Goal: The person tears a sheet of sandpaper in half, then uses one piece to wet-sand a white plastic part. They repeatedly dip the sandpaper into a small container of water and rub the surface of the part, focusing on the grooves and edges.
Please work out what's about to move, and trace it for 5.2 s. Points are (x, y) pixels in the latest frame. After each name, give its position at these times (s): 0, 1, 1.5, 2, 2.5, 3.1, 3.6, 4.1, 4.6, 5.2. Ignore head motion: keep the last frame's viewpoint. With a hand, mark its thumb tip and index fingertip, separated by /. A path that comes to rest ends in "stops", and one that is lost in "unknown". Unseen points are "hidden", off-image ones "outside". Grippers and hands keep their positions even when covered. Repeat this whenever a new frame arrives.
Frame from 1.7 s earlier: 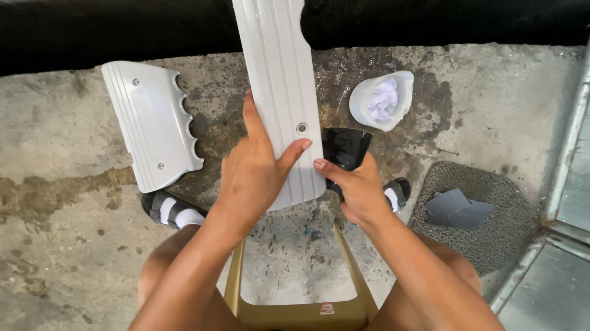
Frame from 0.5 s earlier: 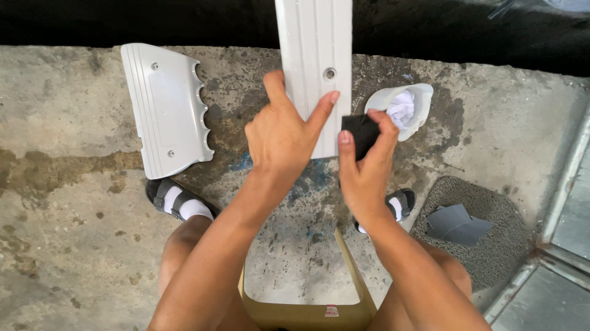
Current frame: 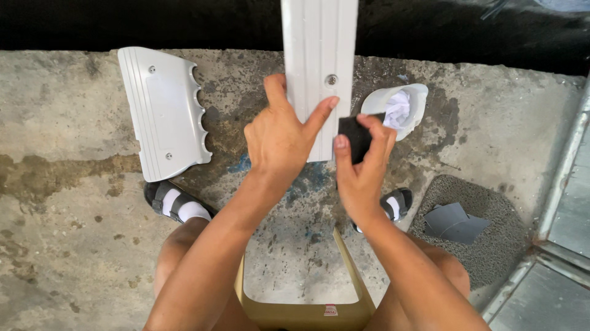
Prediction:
long white ribbed plastic cover: (319, 48) (325, 56) (323, 58) (323, 56) (320, 69) (327, 73) (341, 79) (346, 82) (356, 88) (350, 86)
folded black sandpaper piece: (358, 138) (365, 143) (369, 144) (363, 170) (360, 162) (367, 150) (373, 158) (371, 170) (397, 128) (393, 127)
left hand: (335, 101)/(285, 83) (340, 106)/(292, 85) (338, 107)/(288, 88) (337, 108)/(287, 89) (329, 110)/(287, 94) (333, 115)/(291, 97) (339, 123)/(298, 103) (345, 130)/(304, 109) (352, 137)/(310, 113) (348, 133)/(306, 109)
right hand: (341, 136)/(363, 117) (346, 139)/(346, 123) (347, 146)/(348, 126) (346, 157)/(347, 137) (341, 154)/(342, 134) (342, 155)/(346, 136) (352, 148)/(356, 130) (356, 147)/(360, 127) (369, 135)/(375, 116) (365, 133)/(371, 114)

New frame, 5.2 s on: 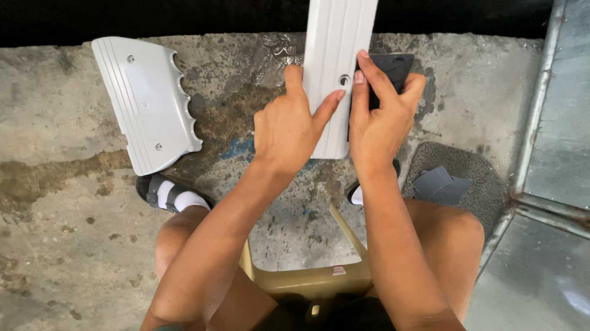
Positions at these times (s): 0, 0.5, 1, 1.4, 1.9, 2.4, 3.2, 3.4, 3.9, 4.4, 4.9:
long white ribbed plastic cover: (337, 48) (340, 44) (344, 44) (341, 46) (352, 54) (341, 52) (329, 42) (319, 39) stops
folded black sandpaper piece: (382, 83) (374, 114) (400, 40) (399, 41) (419, 29) (387, 81) (365, 132) (360, 127) (362, 120) (358, 150) (367, 149)
left hand: (340, 94)/(297, 77) (343, 96)/(300, 75) (346, 99)/(304, 84) (345, 105)/(303, 85) (348, 109)/(306, 88) (341, 103)/(298, 82) (334, 87)/(287, 65) (328, 81)/(283, 67) (322, 72)/(276, 60) (321, 68)/(278, 59) (324, 70)/(299, 78)
right hand: (356, 92)/(360, 72) (359, 90)/(363, 70) (375, 48)/(382, 25) (376, 38)/(382, 15) (386, 29)/outside (367, 71)/(374, 49) (346, 116)/(351, 96) (341, 120)/(346, 100) (338, 128)/(343, 109) (341, 139)/(348, 122) (364, 142)/(376, 123)

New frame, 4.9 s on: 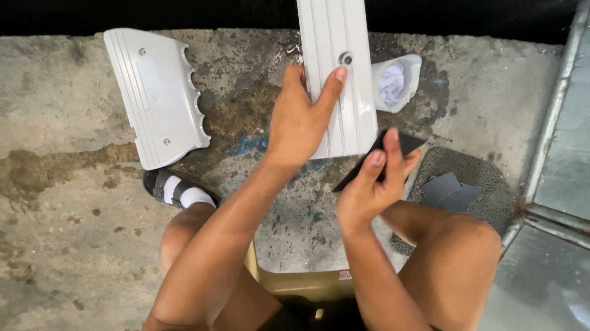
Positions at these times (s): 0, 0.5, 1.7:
long white ribbed plastic cover: (334, 39) (341, 44) (354, 43)
folded black sandpaper piece: (382, 154) (392, 156) (388, 196)
left hand: (341, 72)/(314, 78) (346, 77)/(327, 93) (355, 86)/(329, 85)
right hand: (379, 148)/(392, 128) (382, 158)/(401, 135) (370, 211)/(395, 183)

